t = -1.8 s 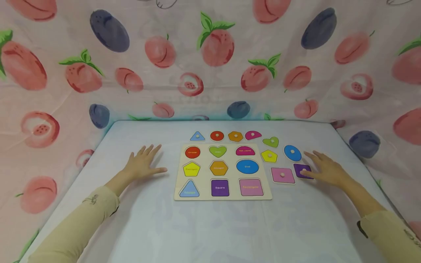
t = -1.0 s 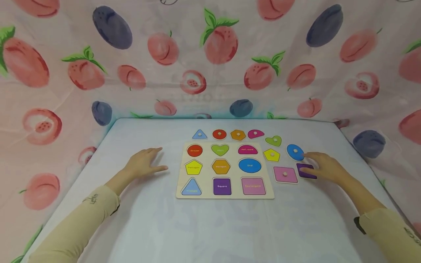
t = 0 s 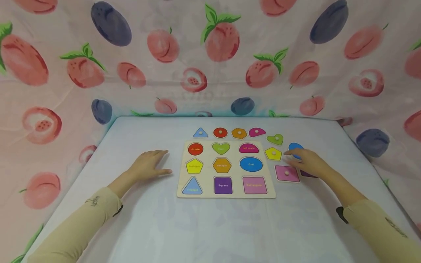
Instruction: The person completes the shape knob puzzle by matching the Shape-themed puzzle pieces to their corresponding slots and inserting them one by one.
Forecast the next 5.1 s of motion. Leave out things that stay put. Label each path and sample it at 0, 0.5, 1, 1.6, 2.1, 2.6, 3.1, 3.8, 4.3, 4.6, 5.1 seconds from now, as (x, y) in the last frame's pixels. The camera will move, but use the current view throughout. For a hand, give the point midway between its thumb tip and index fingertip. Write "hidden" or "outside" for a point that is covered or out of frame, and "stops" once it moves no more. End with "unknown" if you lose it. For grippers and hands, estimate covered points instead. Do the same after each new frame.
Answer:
left hand: (171, 161) (177, 166) (183, 172) stops
right hand: (286, 159) (272, 158) (260, 154) (245, 150) (234, 142) (229, 137) (224, 134) stops

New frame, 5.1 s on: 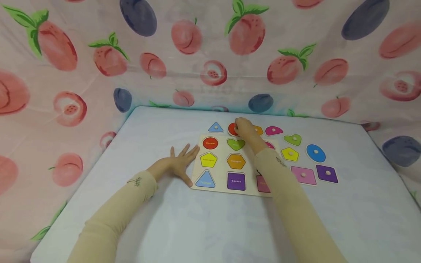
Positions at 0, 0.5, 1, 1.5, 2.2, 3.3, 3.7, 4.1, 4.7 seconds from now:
red circle puzzle piece: (235, 129) (232, 131) (228, 133) (220, 136) (211, 140) stops
right hand: (237, 129) (234, 130) (228, 132) (221, 136) (212, 140) stops

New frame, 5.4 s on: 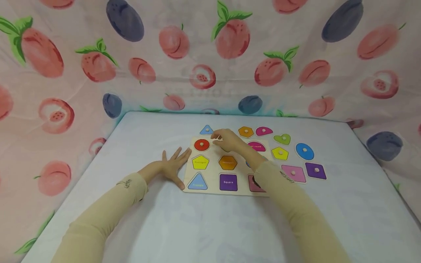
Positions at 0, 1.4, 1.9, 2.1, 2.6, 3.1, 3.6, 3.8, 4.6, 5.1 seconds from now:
green heart puzzle piece: (282, 139) hidden hidden hidden (282, 139) (282, 139) (282, 140) (282, 140) (277, 138) (268, 138)
right hand: (213, 141) (259, 138) (272, 136) (275, 136) (283, 135) (284, 137) (284, 138) (284, 138) (280, 137) (271, 137)

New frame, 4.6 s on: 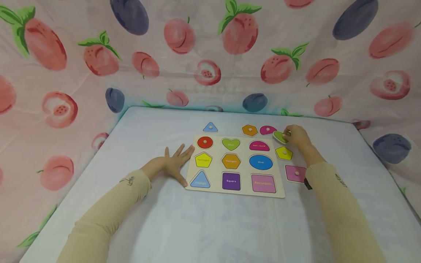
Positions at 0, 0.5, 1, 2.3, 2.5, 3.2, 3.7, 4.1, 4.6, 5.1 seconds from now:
green heart puzzle piece: (281, 137) (272, 137) (258, 137) (231, 143) stops
right hand: (284, 136) (275, 136) (260, 137) (232, 143) (232, 143) (232, 143) (242, 139) (256, 134) (269, 128) (269, 127)

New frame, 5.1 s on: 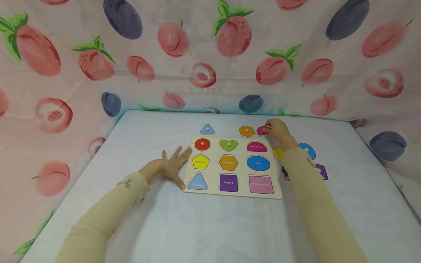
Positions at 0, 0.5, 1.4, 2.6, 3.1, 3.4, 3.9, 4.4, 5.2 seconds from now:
magenta half-round puzzle piece: (264, 131) (264, 131) (263, 130) (258, 144) (256, 148) stops
right hand: (266, 128) (266, 130) (267, 130) (260, 143) (258, 147) (256, 147) (257, 147) (256, 148) (263, 148)

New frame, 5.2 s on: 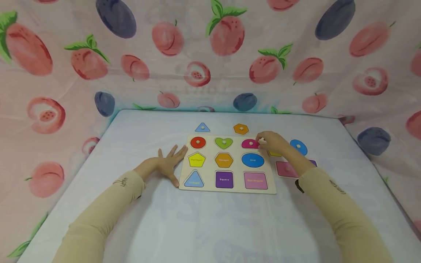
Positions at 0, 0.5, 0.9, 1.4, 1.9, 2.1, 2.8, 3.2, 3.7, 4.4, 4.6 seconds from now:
yellow pentagon puzzle piece: (274, 152) (274, 152) (274, 150) (275, 150) (273, 148) (269, 149) (252, 152) (243, 151) (230, 152) (215, 155) (210, 156)
right hand: (258, 144) (271, 148) (276, 149) (275, 150) (274, 148) (270, 149) (253, 151) (244, 151) (231, 152) (216, 154) (211, 155)

